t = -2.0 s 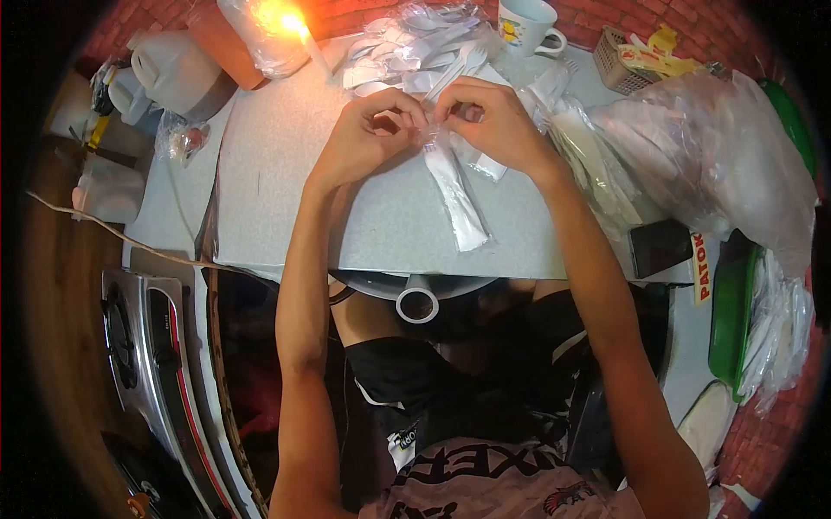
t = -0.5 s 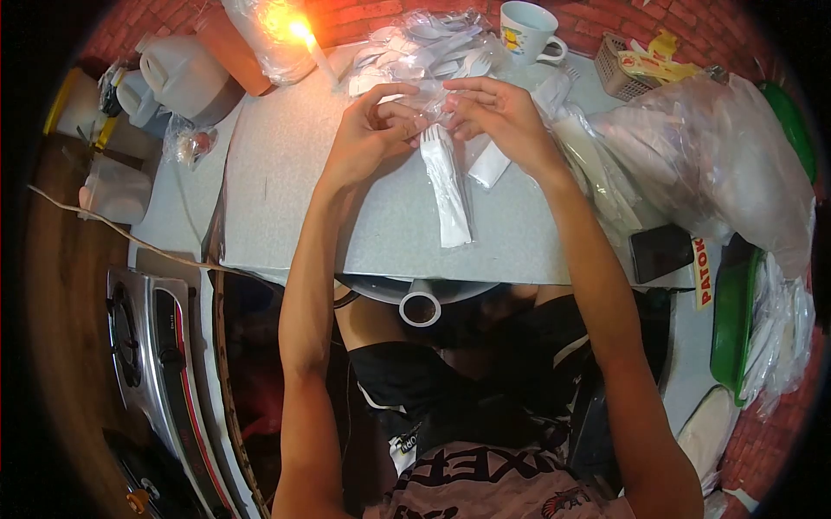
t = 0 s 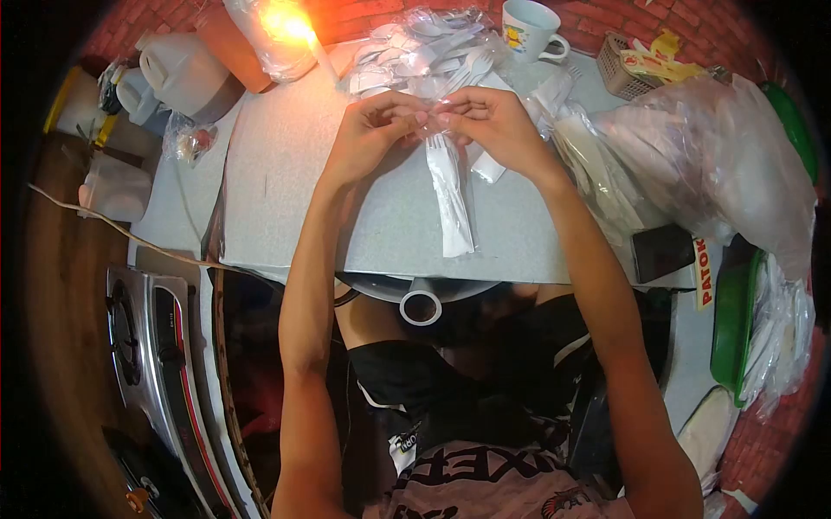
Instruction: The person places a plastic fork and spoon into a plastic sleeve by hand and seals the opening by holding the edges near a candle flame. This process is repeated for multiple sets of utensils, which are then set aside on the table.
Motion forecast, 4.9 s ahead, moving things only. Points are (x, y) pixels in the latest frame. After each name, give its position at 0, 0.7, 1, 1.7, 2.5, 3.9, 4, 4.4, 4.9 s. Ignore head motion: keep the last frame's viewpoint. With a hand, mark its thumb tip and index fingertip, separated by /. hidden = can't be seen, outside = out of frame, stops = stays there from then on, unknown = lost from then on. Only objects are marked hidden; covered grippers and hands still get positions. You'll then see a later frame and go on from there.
fork and spoon set in clear plastic sleeve: (449, 195) (451, 195) (452, 197) (448, 204) (449, 209) (399, 145) (403, 144) (395, 127) (367, 110)
left hand: (420, 118)/(426, 110) (419, 145)/(432, 141) (428, 145)/(434, 142) (433, 148)/(433, 141) (443, 161)/(436, 144) (405, 94)/(409, 115) (410, 97)/(412, 117) (383, 80)/(394, 90) (343, 71)/(366, 77)
right hand: (444, 122)/(436, 116) (467, 130)/(455, 132) (468, 132)/(455, 129) (449, 166)/(449, 158) (469, 213)/(459, 201) (423, 73)/(423, 75) (428, 72)/(425, 73) (391, 126)/(398, 134) (380, 146)/(395, 160)

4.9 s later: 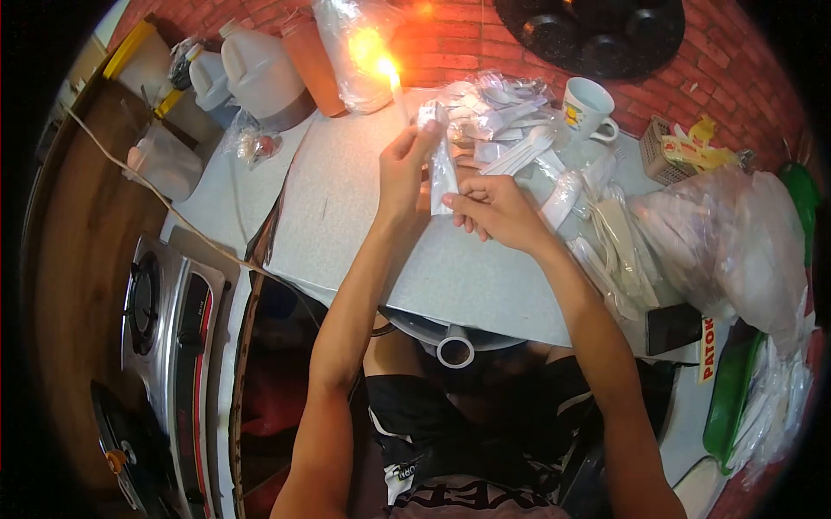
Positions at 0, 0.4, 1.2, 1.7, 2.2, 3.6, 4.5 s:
fork and spoon set in clear plastic sleeve: (440, 166) (432, 140) (409, 115) (402, 118) (394, 124) (483, 191) (471, 214)
left hand: (426, 124)/(443, 134) (434, 132)/(445, 143) (405, 102)/(431, 109) (398, 106)/(425, 111) (388, 110)/(414, 113) (486, 166)/(482, 175) (474, 161)/(478, 171)
right hand: (447, 201)/(457, 217) (438, 212)/(444, 218) (434, 226)/(442, 224) (436, 226)/(443, 224) (437, 224)/(443, 224) (493, 152)/(487, 158) (504, 148)/(491, 158)

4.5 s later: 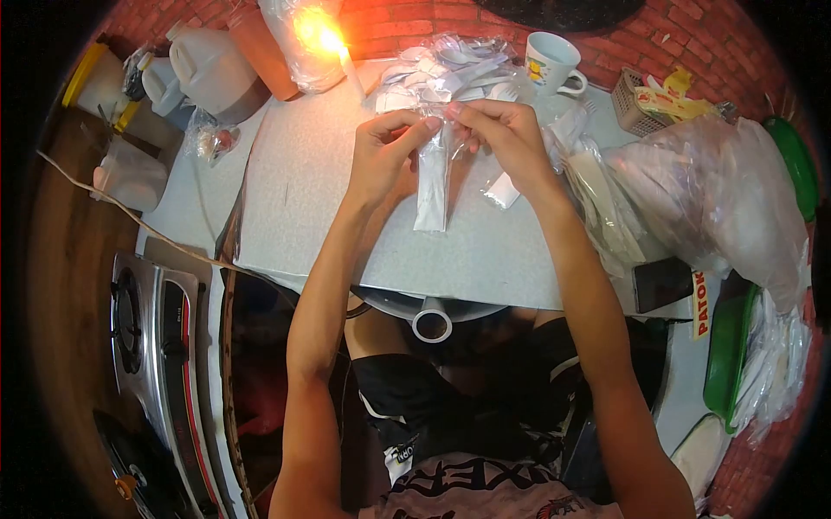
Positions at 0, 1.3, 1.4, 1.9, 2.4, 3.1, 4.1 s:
fork and spoon set in clear plastic sleeve: (432, 179) (440, 203) (443, 191) (442, 162) (455, 35) hidden hidden
fork and spoon set in clear plastic sleeve: (509, 186) (509, 186) (509, 186) (509, 186) (509, 186) (531, 130) (433, 104)
left hand: (430, 123)/(437, 133) (452, 143)/(452, 152) (459, 152)/(460, 162) (471, 170)/(475, 170) (447, 56)/(433, 29) (499, 150)/(503, 126) (428, 107)/(437, 88)
right hand: (460, 105)/(448, 119) (451, 122)/(445, 133) (455, 113)/(447, 127) (474, 96)/(459, 116) (498, 87)/(476, 109) (553, 100)/(543, 95) (474, 97)/(469, 112)

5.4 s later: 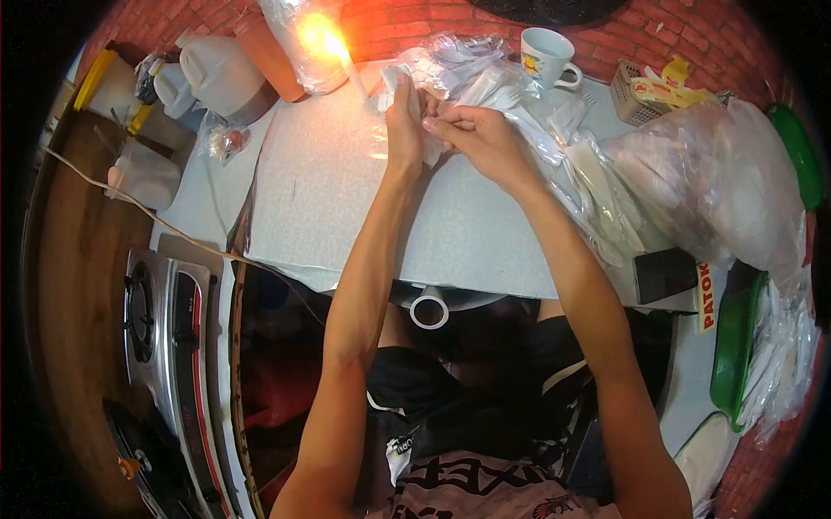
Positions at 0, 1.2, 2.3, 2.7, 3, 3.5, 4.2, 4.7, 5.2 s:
fork and spoon set in clear plastic sleeve: (408, 110) (402, 185) (442, 238) (444, 236) (439, 238) (436, 238) (437, 240) (432, 236) (430, 228)
left hand: (397, 75)/(422, 104) (375, 214)/(361, 223) (462, 197)/(463, 180) (459, 200)/(467, 173) (456, 196)/(458, 173) (441, 193)/(447, 178) (441, 196)/(452, 182) (434, 187)/(448, 176) (437, 169)/(438, 169)
right hand: (431, 124)/(429, 132) (482, 99)/(474, 87) (473, 137)/(476, 136) (478, 154)/(482, 152) (471, 180)/(475, 177) (456, 198)/(465, 193) (468, 223)/(461, 207) (465, 172)/(469, 164) (460, 160)/(451, 157)

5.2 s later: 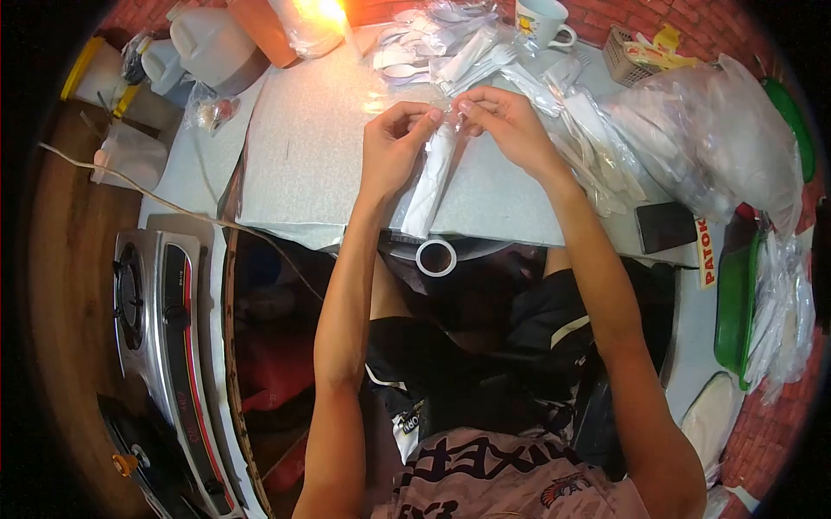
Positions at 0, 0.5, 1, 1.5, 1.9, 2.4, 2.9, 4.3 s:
fork and spoon set in clear plastic sleeve: (430, 179) (431, 184) (430, 180) (423, 184) (423, 171) (382, 110) (357, 37) (338, 55)
left hand: (438, 115)/(439, 116) (433, 111)/(439, 115) (438, 114)/(440, 116) (427, 108)/(435, 113) (400, 110)/(430, 101) (377, 84)/(394, 77) (355, 14)/(376, 10) (330, 35)/(351, 31)
right hand: (462, 106)/(452, 105) (453, 118)/(447, 111) (457, 107)/(453, 104) (451, 115)/(443, 123) (453, 102)/(446, 115) (425, 61)/(416, 77) (414, 74)/(416, 95) (409, 84)/(422, 101)

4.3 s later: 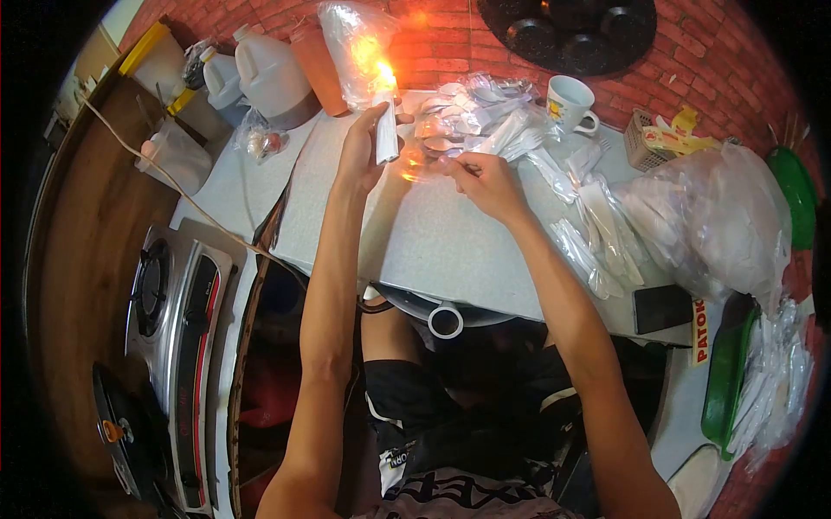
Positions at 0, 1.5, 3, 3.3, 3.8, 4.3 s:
fork and spoon set in clear plastic sleeve: (386, 123) (474, 173) (453, 154) hidden hidden hidden
pile of wrapped white plastic cutlery: (475, 113) (475, 113) (475, 113) (479, 115) (471, 135) (458, 166)
left hand: (381, 103)/(400, 101) (481, 174)/(485, 167) (463, 175)/(469, 168) (490, 111)/(491, 84) (527, 128)/(505, 88) (521, 148)/(482, 125)
right hand: (444, 162)/(454, 177) (517, 111)/(500, 121) (508, 118)/(490, 137) (554, 125)/(532, 133) (505, 143)/(529, 140) (487, 164)/(522, 150)

